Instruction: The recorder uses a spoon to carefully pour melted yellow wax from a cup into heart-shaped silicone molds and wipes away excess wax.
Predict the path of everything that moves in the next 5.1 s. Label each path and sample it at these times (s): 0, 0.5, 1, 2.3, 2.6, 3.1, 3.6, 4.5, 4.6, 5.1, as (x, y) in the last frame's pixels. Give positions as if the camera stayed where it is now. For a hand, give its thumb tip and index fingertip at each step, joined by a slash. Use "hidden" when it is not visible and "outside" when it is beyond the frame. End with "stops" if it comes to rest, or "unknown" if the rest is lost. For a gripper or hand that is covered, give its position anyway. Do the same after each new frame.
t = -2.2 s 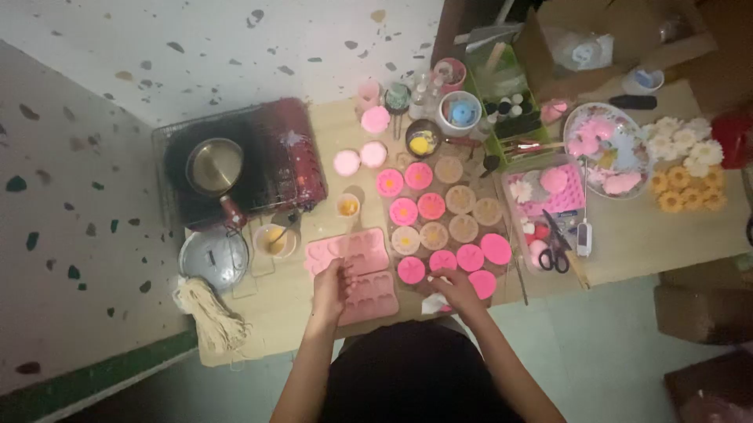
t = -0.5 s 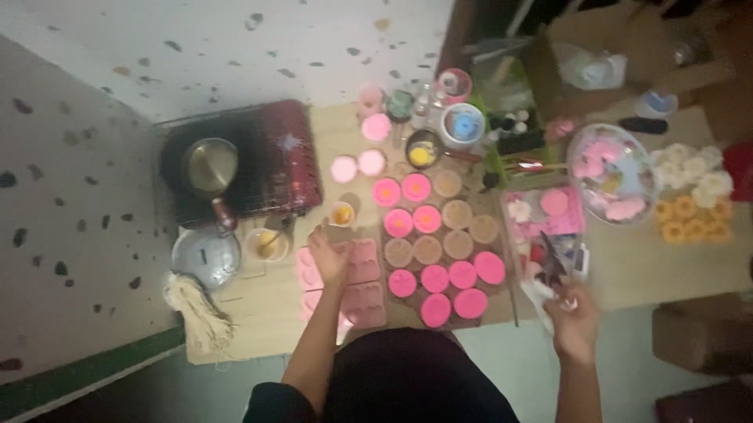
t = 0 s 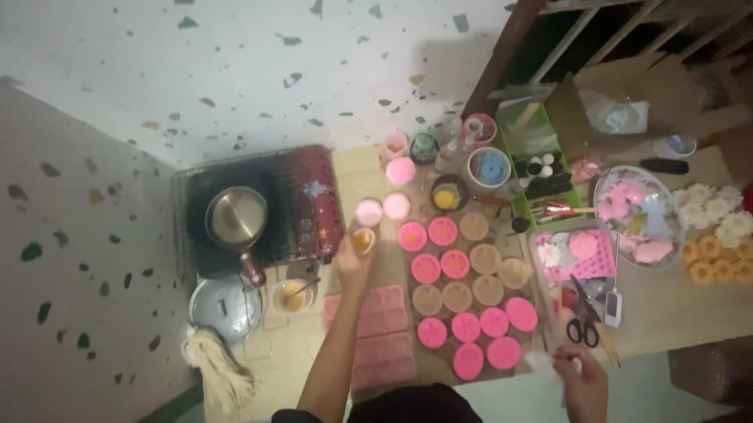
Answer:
small translucent cup of yellow wax: (362, 241) (364, 172) (358, 172) stops
crumpled white tissue: (545, 362) (527, 367) (547, 318) (540, 400) (465, 355) (340, 358) (277, 356) stops
long-handled metal spoon: (302, 288) (302, 288) (302, 288) (302, 288) (302, 288) (302, 288) (277, 293) (280, 291) (277, 296) (280, 297)
left hand: (371, 244)/(356, 234) (376, 173)/(354, 157) (387, 277)/(360, 250) (445, 347)/(463, 342) (444, 350)/(451, 339) (335, 372)/(331, 369) (293, 371)/(275, 367) (301, 293)/(279, 283) (301, 294)/(276, 280) (295, 292)/(275, 281)
right hand: (557, 362)/(559, 358) (531, 367)/(553, 375) (544, 324)/(595, 347) (559, 374)/(593, 389) (465, 370)/(468, 346) (354, 322)/(345, 300) (284, 296)/(280, 291) (288, 292)/(285, 285) (285, 292)/(284, 287) (291, 299)/(287, 287)

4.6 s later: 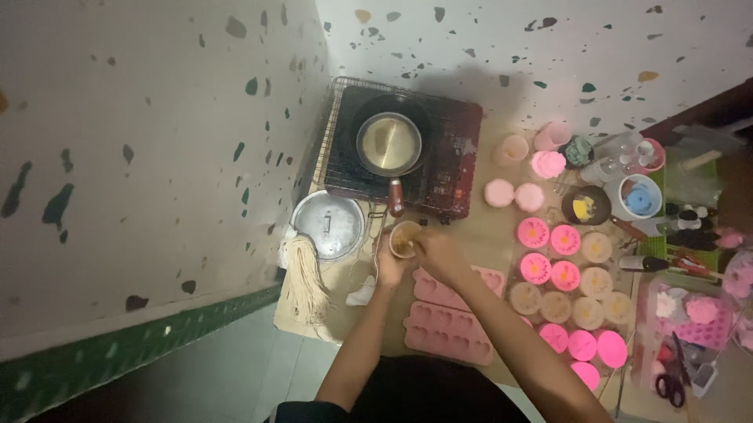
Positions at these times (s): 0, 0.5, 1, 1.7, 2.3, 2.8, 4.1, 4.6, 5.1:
long-handled metal spoon: (411, 243) (408, 245) (410, 243) (412, 241) (413, 239) (426, 238) stops
left hand: (418, 250)/(399, 227) (414, 246)/(402, 228) (418, 257)/(400, 231) (425, 255)/(415, 236) (422, 259)/(403, 234) (423, 265)/(389, 242) (415, 317)/(400, 289) (415, 317)/(401, 292) (417, 284)/(390, 258)
right hand: (416, 242)/(415, 236) (414, 250)/(412, 238) (412, 245)/(412, 238) (407, 252)/(410, 246) (408, 247)/(412, 243) (510, 263)/(517, 252) (515, 243)/(542, 227) (576, 265)/(581, 255) (473, 275)/(477, 255)

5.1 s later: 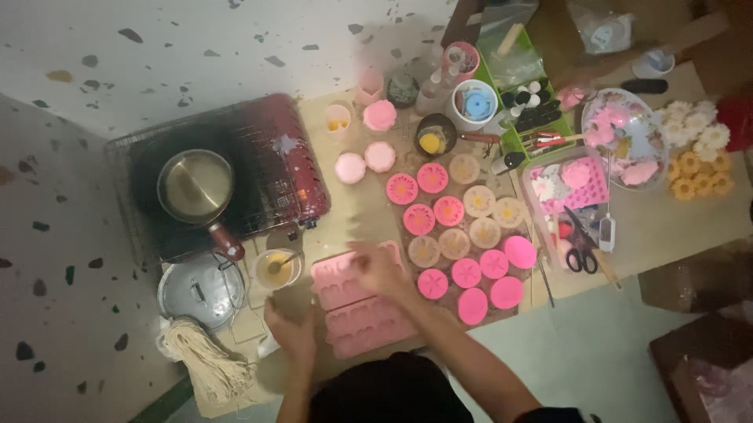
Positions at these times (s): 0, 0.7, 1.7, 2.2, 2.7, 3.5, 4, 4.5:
clear spouted measuring cup of yellow wax: (278, 268) (276, 276) (279, 271) (276, 273) (273, 274) (273, 276) (268, 282) (268, 282)
long-handled metal spoon: (287, 260) (278, 275) (278, 269) (273, 276) (273, 274) (266, 272) (271, 270) (273, 266)
left hand: (310, 303)/(270, 294) (289, 280)/(273, 268) (295, 276)/(269, 267) (298, 280)/(267, 265) (293, 280)/(262, 266) stops
right hand: (353, 265)/(348, 244) (283, 295)/(278, 287) (282, 276)/(276, 271) (275, 278)/(271, 269) (274, 278)/(277, 274) (271, 281)/(261, 271) (279, 274)/(272, 268) (278, 273)/(276, 266)

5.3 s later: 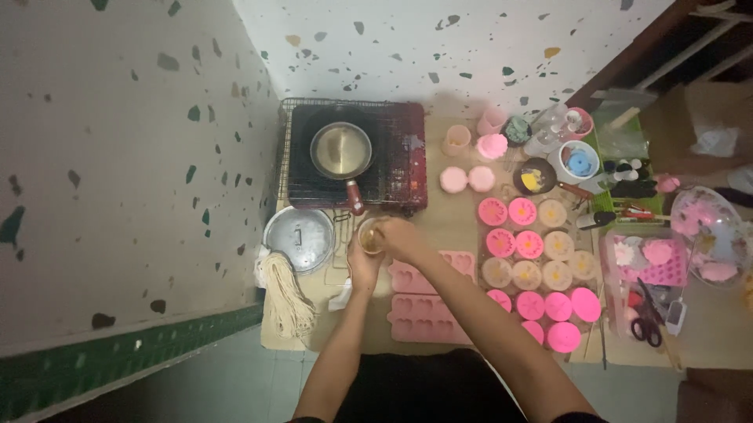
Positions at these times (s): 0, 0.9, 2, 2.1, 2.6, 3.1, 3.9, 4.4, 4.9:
clear spouted measuring cup of yellow wax: (373, 236) (373, 237) (374, 237) (374, 236) (391, 230) stops
long-handled metal spoon: (375, 233) (380, 231) (393, 237) (397, 237) (408, 236) (420, 223) (445, 241) (443, 250) (408, 216)
left hand: (387, 245)/(368, 225) (385, 249)/(370, 226) (382, 253)/(354, 230) (380, 260)/(352, 235) (368, 281)/(359, 262) (373, 277)/(364, 260) (375, 269)/(368, 256) stops
right hand: (375, 239)/(376, 234) (381, 233)/(382, 227) (414, 225)/(409, 231) (422, 226)/(419, 230) (444, 227)/(434, 230) (461, 217)/(452, 218) (475, 239)/(467, 239) (471, 261)/(463, 257) (436, 226)/(430, 222)

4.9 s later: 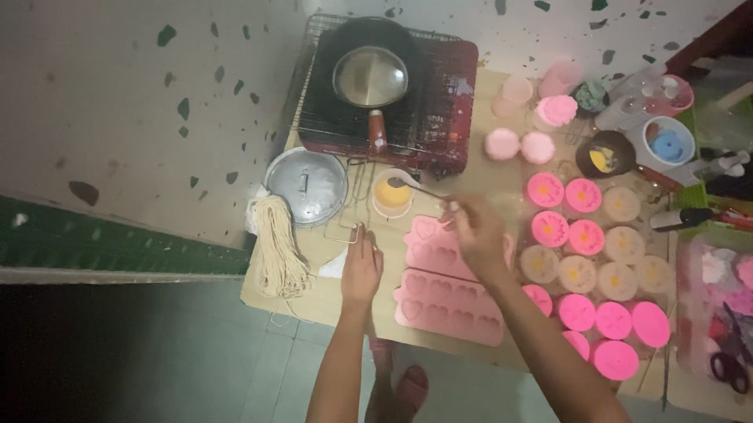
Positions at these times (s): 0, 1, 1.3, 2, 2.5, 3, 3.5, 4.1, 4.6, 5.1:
long-handled metal spoon: (421, 190) (481, 236) (484, 246) (480, 215) (416, 199) (472, 230) (487, 245) (435, 191) (417, 202) (456, 220)
right hand: (456, 208)/(448, 202) (532, 245)/(520, 243) (526, 261)/(514, 258) (530, 236)/(519, 229) (453, 201)/(443, 203) (528, 240)/(514, 239) (525, 264)/(517, 259) (488, 210)/(479, 204) (462, 203)/(450, 205) (510, 225)/(495, 227)

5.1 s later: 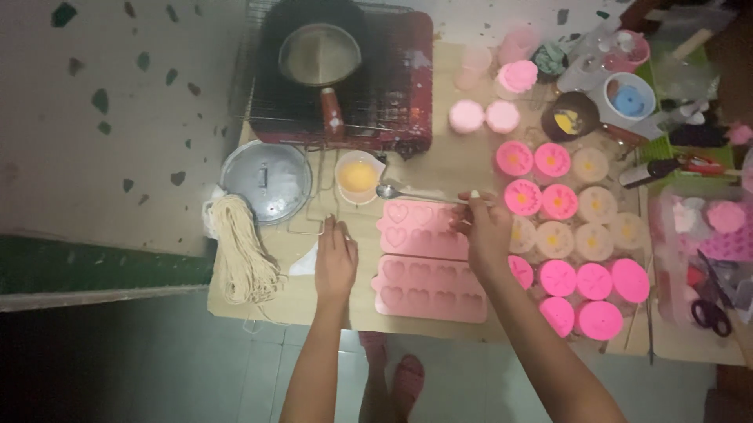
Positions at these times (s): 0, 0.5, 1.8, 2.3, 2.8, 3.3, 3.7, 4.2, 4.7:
long-handled metal spoon: (421, 196) (485, 224) (379, 179) (385, 186) (450, 199) (481, 220) (458, 192) (363, 193) (353, 194)
right hand: (475, 195)/(461, 199) (535, 236)/(523, 235) (409, 190)/(402, 184) (433, 179)/(421, 184) (502, 203)/(489, 203) (527, 229)/(516, 229) (520, 197)/(510, 204) (377, 224)/(371, 212) (494, 224)/(489, 213)

